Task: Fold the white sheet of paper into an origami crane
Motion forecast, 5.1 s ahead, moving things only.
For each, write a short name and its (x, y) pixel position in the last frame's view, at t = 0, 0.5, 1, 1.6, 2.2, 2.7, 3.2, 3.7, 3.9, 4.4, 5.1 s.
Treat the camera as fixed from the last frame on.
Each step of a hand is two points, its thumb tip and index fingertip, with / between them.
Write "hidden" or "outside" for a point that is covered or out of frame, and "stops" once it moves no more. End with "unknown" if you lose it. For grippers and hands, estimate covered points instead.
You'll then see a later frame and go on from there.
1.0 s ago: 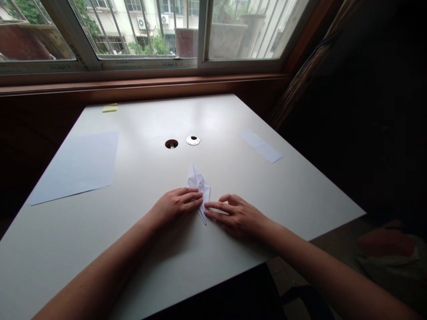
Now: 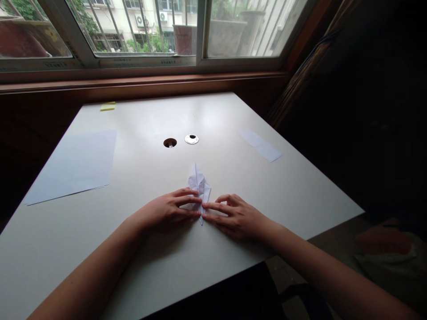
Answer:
folded white origami paper: (199, 192) (199, 191) (200, 191) (200, 190) (200, 190) (193, 185) (189, 180) stops
left hand: (190, 218)/(203, 216) (187, 219)/(203, 215) (190, 219)/(203, 215) (189, 218)/(202, 215) (189, 218)/(202, 216) (186, 203)/(200, 197) (185, 196)/(194, 186) (187, 198)/(193, 185) (188, 199)/(194, 185) (190, 198)/(195, 186) (188, 197)/(195, 189)
right hand: (219, 224)/(203, 216) (218, 224)/(203, 216) (218, 230)/(204, 218) (217, 238)/(204, 220) (216, 238)/(203, 220) (211, 227)/(199, 214) (205, 221)/(196, 208) (207, 212)/(195, 202) (207, 212)/(194, 203) (207, 216)/(194, 205) (206, 211)/(197, 206)

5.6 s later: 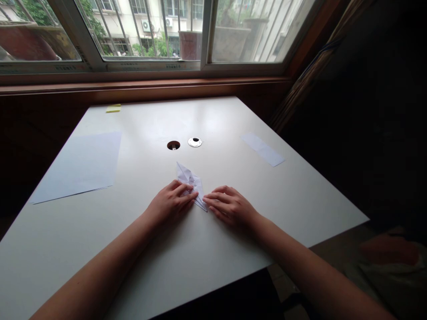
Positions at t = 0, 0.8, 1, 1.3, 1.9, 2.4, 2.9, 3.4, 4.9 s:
left hand: (190, 202)/(199, 195) (190, 199)/(198, 193) (191, 199)/(198, 192) (193, 200)/(199, 188) (189, 189)/(193, 177) (191, 198)/(202, 187) (193, 195)/(198, 180) (185, 184)/(184, 169) (190, 198)/(197, 194)

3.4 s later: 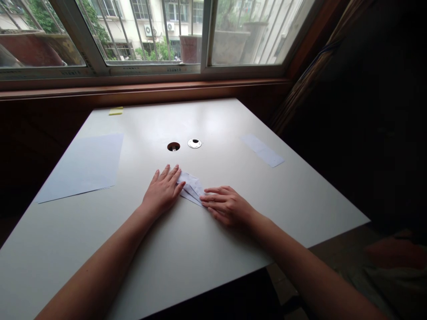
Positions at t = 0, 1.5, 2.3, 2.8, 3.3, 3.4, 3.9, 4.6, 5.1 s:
folded white origami paper: (189, 187) (190, 190) (192, 191) (192, 193) (191, 191) (191, 190) (190, 186) (187, 170) (166, 168)
left hand: (184, 184)/(183, 170) (189, 198)/(196, 193) (190, 198)/(195, 196) (188, 198)/(194, 195) (187, 197)/(195, 193) (187, 196)/(196, 193) (185, 193)/(198, 189) (173, 178)/(174, 166) (174, 176)/(176, 183)
right hand: (210, 209)/(200, 204) (214, 207)/(204, 204) (214, 201)/(207, 199) (215, 200)/(207, 198) (213, 197)/(208, 190) (213, 195)/(210, 185) (209, 196)/(212, 202) (198, 185)/(195, 194) (178, 187)/(176, 195)

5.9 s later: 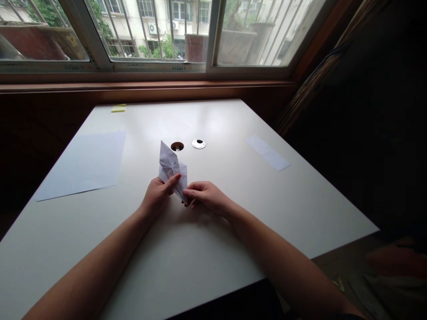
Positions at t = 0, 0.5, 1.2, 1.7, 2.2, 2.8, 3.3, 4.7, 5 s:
left hand: (178, 177)/(175, 185) (179, 177)/(177, 184) (176, 176)/(176, 181) (174, 173)/(176, 174) (174, 173)/(175, 175) (177, 176)/(176, 175) (175, 175)/(173, 175) (178, 177)/(179, 175) (177, 177)/(179, 175)
right hand: (183, 192)/(184, 198) (182, 192)/(185, 199) (182, 199)/(186, 203) (182, 201)/(188, 204) (184, 201)/(189, 205) (188, 204)/(191, 208) (189, 205)/(191, 207) (188, 201)/(194, 204) (188, 200)/(194, 204)

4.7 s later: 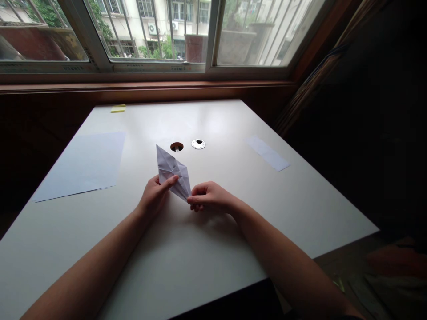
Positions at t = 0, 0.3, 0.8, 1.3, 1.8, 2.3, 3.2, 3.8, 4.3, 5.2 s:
left hand: (177, 178)/(178, 175) (177, 177)/(178, 176) (176, 177)/(178, 176) (176, 177)/(177, 177) (179, 180)/(180, 181) (180, 181)/(178, 184) (181, 180)/(178, 185) (180, 180)/(179, 184) (180, 182)/(179, 184) (176, 176)/(176, 177)

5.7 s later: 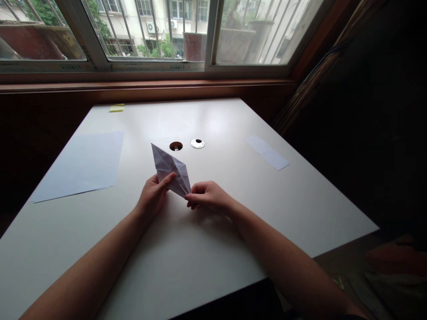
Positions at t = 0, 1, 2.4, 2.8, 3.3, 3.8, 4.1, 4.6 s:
folded white origami paper: (171, 172) (167, 163) (185, 179) (195, 180) (198, 178) (200, 180) stops
left hand: (174, 175)/(175, 174) (173, 173)/(178, 174) (183, 189)/(185, 192) (183, 185)/(182, 182) (191, 197)/(191, 195) (187, 194)/(189, 195) stops
right hand: (185, 198)/(191, 202) (194, 187)/(184, 180) (196, 189)/(188, 188) (196, 189)/(193, 191) (199, 190)/(197, 191) (201, 190)/(196, 189) (201, 191)/(195, 190) (209, 191)/(205, 190)

